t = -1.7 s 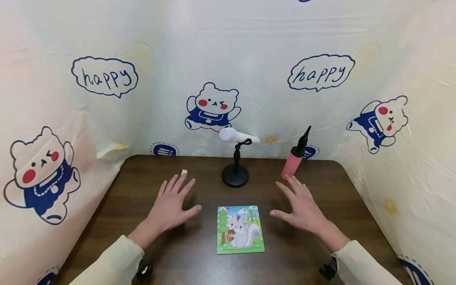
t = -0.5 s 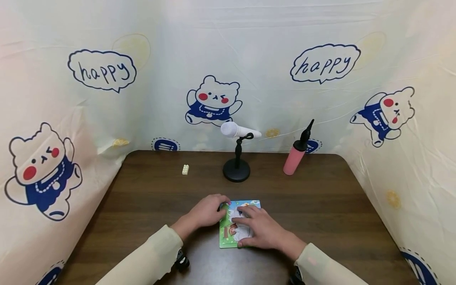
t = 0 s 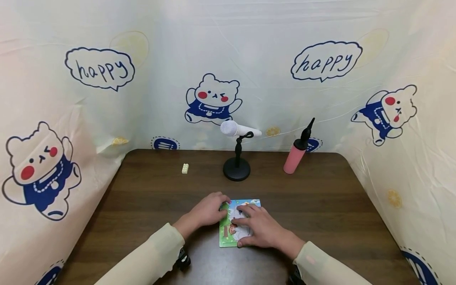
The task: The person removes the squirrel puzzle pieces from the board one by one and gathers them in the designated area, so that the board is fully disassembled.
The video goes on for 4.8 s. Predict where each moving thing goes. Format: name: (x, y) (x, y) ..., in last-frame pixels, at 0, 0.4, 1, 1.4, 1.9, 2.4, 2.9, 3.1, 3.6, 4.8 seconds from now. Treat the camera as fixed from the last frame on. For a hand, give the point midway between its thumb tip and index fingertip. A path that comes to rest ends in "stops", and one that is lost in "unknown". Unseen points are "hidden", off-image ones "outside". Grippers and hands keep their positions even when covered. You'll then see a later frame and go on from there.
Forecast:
green and blue corner puzzle piece with treetop: (230, 208) (230, 208) (230, 208) (230, 208) (230, 208) (230, 208) (232, 207) (232, 207) (231, 207) (191, 201)
left hand: (222, 208) (225, 207) (228, 207) (227, 208) (227, 208) (227, 208) (225, 209) (225, 209) (223, 206) (183, 195)

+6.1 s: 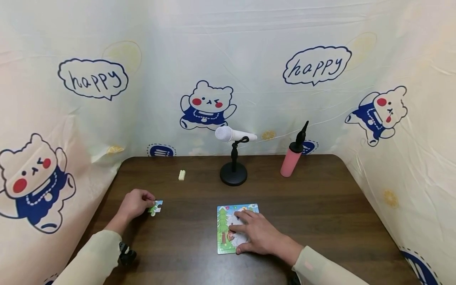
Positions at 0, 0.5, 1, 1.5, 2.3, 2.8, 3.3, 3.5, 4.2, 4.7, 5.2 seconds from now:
blue sky puzzle piece with squirrel ear: (238, 209) (238, 209) (238, 209) (238, 209) (238, 209) (239, 212) (240, 211) (238, 210) (192, 200) (179, 205) (180, 206)
left hand: (146, 203) (157, 197) (211, 207) (226, 211) (226, 209) (226, 212) (227, 210) (225, 208) (181, 197) (167, 202) (168, 202)

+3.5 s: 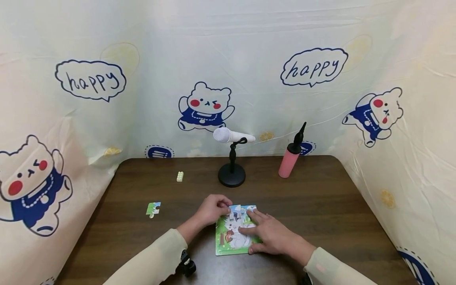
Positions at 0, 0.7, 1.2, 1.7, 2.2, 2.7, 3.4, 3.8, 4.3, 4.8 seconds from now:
blue sky puzzle piece with squirrel ear: (236, 211) (190, 202) (177, 206) stops
left hand: (224, 209) (179, 198) (165, 204) (166, 204) (166, 205) (179, 201) (233, 214) (238, 216) (239, 218) (239, 212)

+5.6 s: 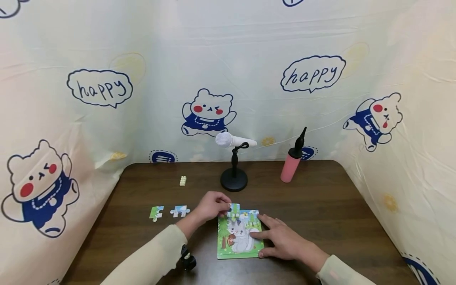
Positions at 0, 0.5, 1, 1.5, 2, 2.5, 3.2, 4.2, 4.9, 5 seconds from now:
corner puzzle piece with sky and small trees: (234, 210) (205, 208) stops
left hand: (224, 206) (195, 203) (194, 204) (195, 202) (216, 224) (219, 228) stops

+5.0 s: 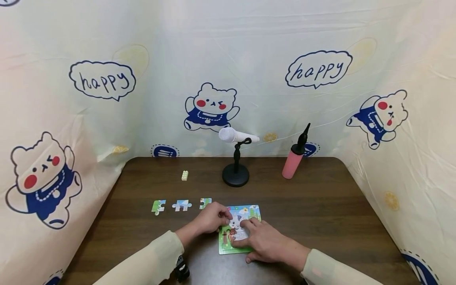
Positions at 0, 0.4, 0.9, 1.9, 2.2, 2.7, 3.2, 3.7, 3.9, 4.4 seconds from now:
green edge puzzle piece with tree and acorn: (229, 228) (217, 225) (171, 227) (156, 230) stops
left hand: (223, 222) (212, 219) (164, 221) (149, 223) (169, 214) (221, 218) (231, 222) stops
right hand: (231, 254) (231, 254) (231, 255) (232, 253) (236, 243) (245, 245) (243, 247) stops

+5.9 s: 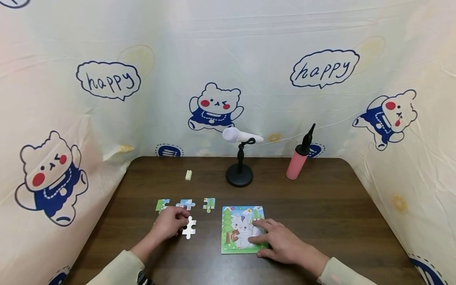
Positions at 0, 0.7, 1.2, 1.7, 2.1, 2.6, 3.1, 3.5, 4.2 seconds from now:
edge puzzle piece with squirrel tail and grass: (256, 228) (256, 228) (256, 228) (256, 228) (256, 228) (256, 228) (256, 227) (256, 227) (232, 222)
left hand: (182, 221) (180, 219) (198, 216) (233, 223) (244, 225) (245, 225) (246, 222) (246, 224) (222, 217)
right hand: (245, 248) (245, 248) (245, 248) (254, 239) (256, 235) stops

